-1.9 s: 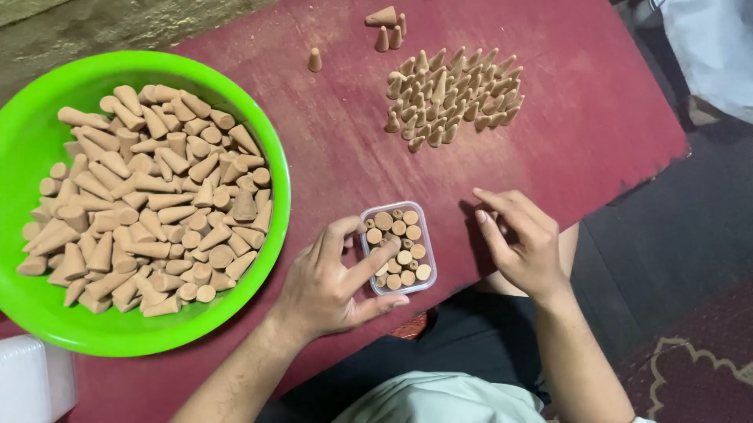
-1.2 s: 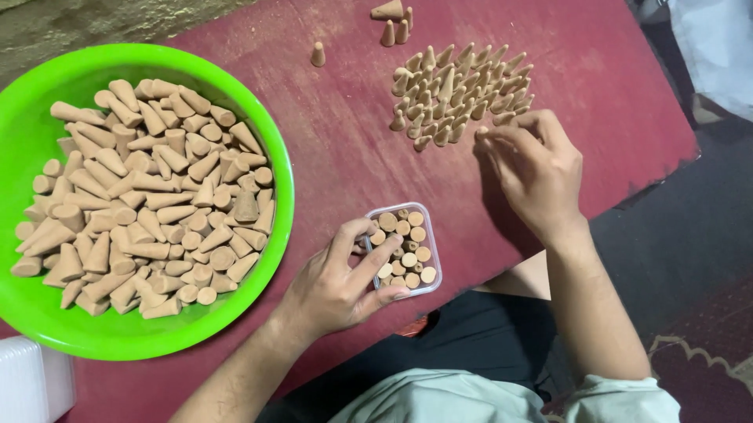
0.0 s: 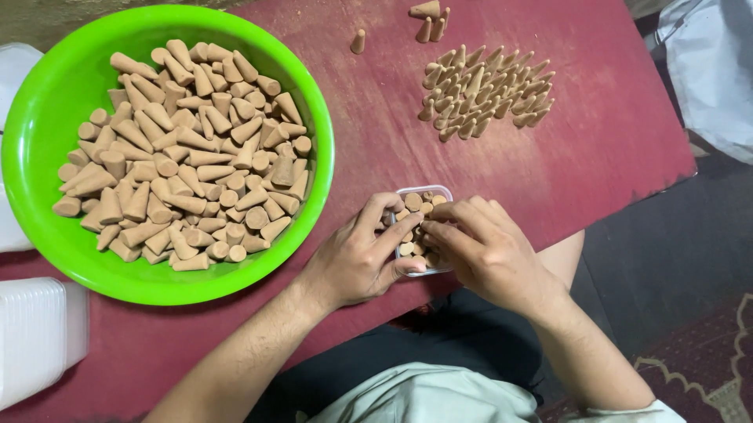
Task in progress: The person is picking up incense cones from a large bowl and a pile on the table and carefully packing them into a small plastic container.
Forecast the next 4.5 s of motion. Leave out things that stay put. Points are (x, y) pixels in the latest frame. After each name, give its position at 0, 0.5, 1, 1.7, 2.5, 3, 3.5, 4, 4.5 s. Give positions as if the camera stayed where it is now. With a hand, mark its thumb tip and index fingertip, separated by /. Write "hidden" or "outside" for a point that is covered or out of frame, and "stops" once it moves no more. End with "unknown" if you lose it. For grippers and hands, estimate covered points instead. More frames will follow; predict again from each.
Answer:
small tan incense cone: hidden hidden (526, 119) (511, 155) (426, 210) (417, 215) (419, 218) (423, 220) hidden
left hand: (425, 269)/(425, 212) (424, 272)/(425, 215) (415, 270)/(411, 222) (427, 272)/(425, 226) (428, 262)/(424, 240) (423, 260)/(417, 247) (426, 264)/(420, 241) (431, 268)/(417, 232) (429, 275)/(415, 208)
right hand: (435, 230)/(425, 228) (433, 244)/(436, 239) (516, 131)/(521, 110) (519, 158)/(527, 156) (446, 209)/(430, 214) (429, 216)/(421, 222) (435, 222)/(426, 235) (449, 232)/(424, 229) (480, 222)/(457, 213)

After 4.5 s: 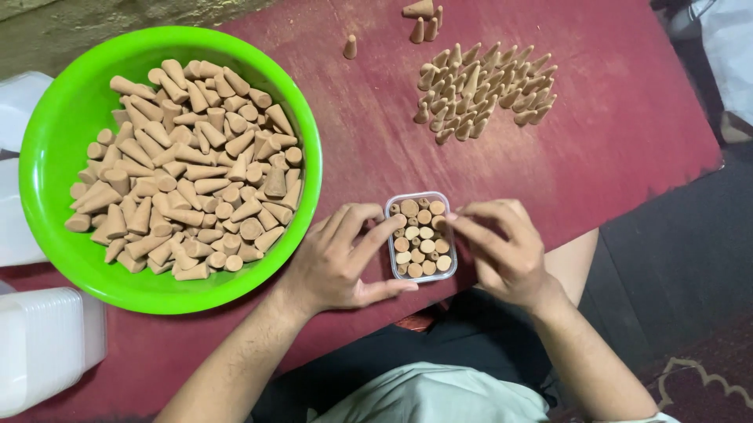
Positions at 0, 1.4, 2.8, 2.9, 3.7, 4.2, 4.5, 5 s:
slender tan incense cone: (471, 81) (471, 81) (409, 220) (408, 223) (396, 222) (398, 222) hidden hidden
left hand: (417, 287)/(402, 219) (411, 260)/(395, 220) (407, 270)/(393, 218) (406, 271)/(391, 218) (406, 270)/(389, 219) (398, 262)/(390, 207) (379, 219)/(380, 213) (377, 218)/(378, 232)
right hand: (472, 230)/(447, 222) (461, 204)/(445, 189) (429, 224)/(406, 214) (428, 225)/(414, 220) (411, 226)/(403, 237) (414, 231)/(401, 230) (399, 222)/(405, 181) (391, 225)/(390, 201)

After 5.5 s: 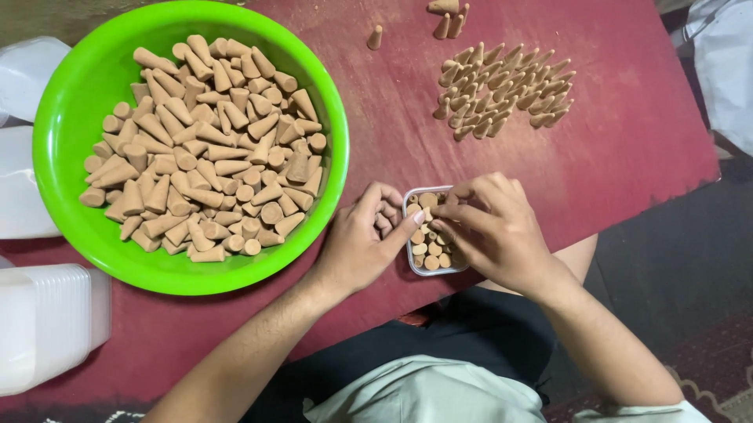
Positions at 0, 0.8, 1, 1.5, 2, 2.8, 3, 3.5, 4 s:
left hand: (416, 217)/(400, 208) (420, 205)/(427, 191) (416, 205)/(425, 192) (415, 208)/(421, 196) (412, 209)/(420, 197) (413, 215)/(420, 193) (411, 214)/(420, 194) (409, 216)/(423, 198) (412, 220)/(422, 201)
right hand: (439, 221)/(440, 216) (436, 220)/(438, 214) (436, 219)/(439, 215) (439, 221)/(439, 216) (424, 223)/(444, 224) (430, 226)/(436, 220) (431, 227)/(435, 223) (440, 232)/(439, 224) (444, 218)/(432, 218)

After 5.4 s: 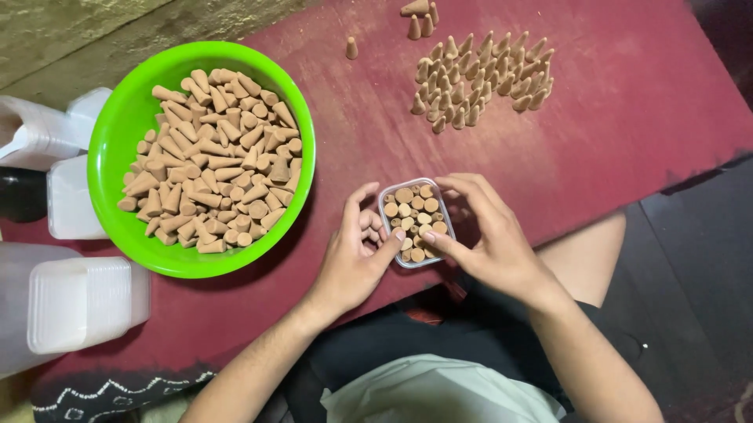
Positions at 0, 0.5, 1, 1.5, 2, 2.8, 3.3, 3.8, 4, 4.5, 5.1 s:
small tan incense cone: hidden hidden hidden hidden hidden (512, 88) (512, 88) (512, 86) (509, 95) (461, 215) (421, 234)
left hand: (399, 235)/(376, 188) (415, 231)/(400, 189) (407, 247)/(395, 208) (426, 259)/(425, 242) (427, 260)/(423, 243) (325, 280)/(314, 271) (325, 280)/(314, 267) (322, 278)/(313, 267) (323, 276)/(313, 266) (324, 277)/(311, 268) (318, 278)/(305, 269)
right hand: (426, 238)/(433, 181) (427, 226)/(431, 188) (424, 233)/(429, 181) (429, 230)/(430, 179) (433, 230)/(433, 179) (520, 204)/(521, 195) (553, 129)/(554, 123) (515, 83)/(526, 73) (506, 100)/(520, 87) (474, 224)/(465, 200) (424, 247)/(417, 235)

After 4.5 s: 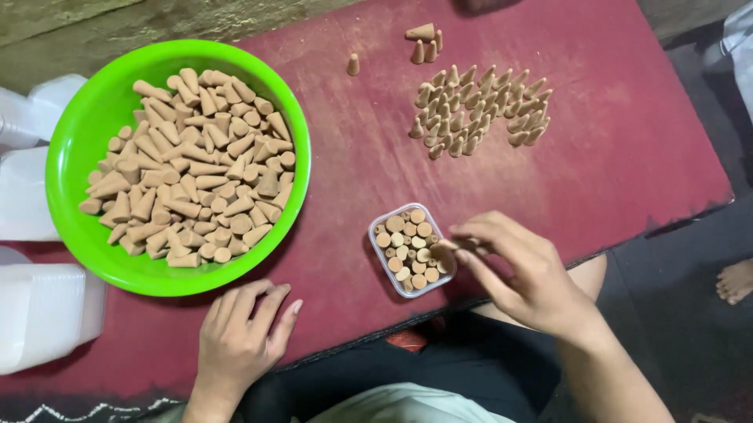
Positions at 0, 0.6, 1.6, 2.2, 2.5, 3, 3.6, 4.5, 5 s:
small tan incense cone: (447, 246) (405, 262) hidden hidden hidden hidden hidden hidden hidden
left hand: (298, 299)/(284, 289) (291, 300)/(278, 290) (398, 276)/(352, 219) (406, 247)/(392, 217) (389, 256)/(386, 222) (384, 248)/(379, 227) (376, 247)/(376, 240) (397, 255)/(377, 237) (400, 250)/(383, 249)
right hand: (461, 257)/(454, 232) (408, 277)/(402, 264) (435, 251)/(439, 206) (439, 247)/(456, 199) (413, 259)/(407, 244) (420, 250)/(398, 250) (407, 249)/(398, 250) (427, 252)/(431, 194) (409, 291)/(409, 220)

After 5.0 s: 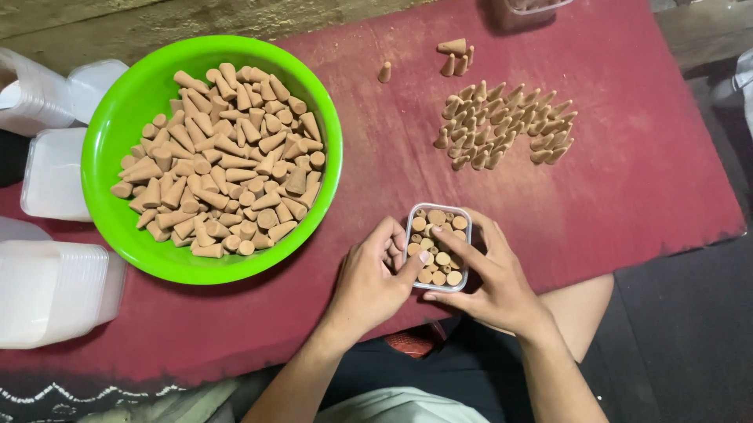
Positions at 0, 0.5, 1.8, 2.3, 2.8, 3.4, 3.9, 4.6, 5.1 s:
left hand: (421, 256)/(404, 253) (429, 272)/(421, 234) (427, 265)/(431, 250) (422, 260)/(428, 245) (424, 261)/(432, 246) (422, 260)/(430, 239) (419, 257)/(425, 238) (414, 257)/(424, 236) (422, 259)/(413, 232)
right hand: (426, 297)/(434, 227) (425, 291)/(449, 218) (433, 283)/(442, 231) (432, 283)/(441, 231) (434, 284)/(442, 234) (433, 284)/(442, 233) (431, 283)/(439, 235) (436, 282)/(431, 252) (435, 287)/(441, 247)

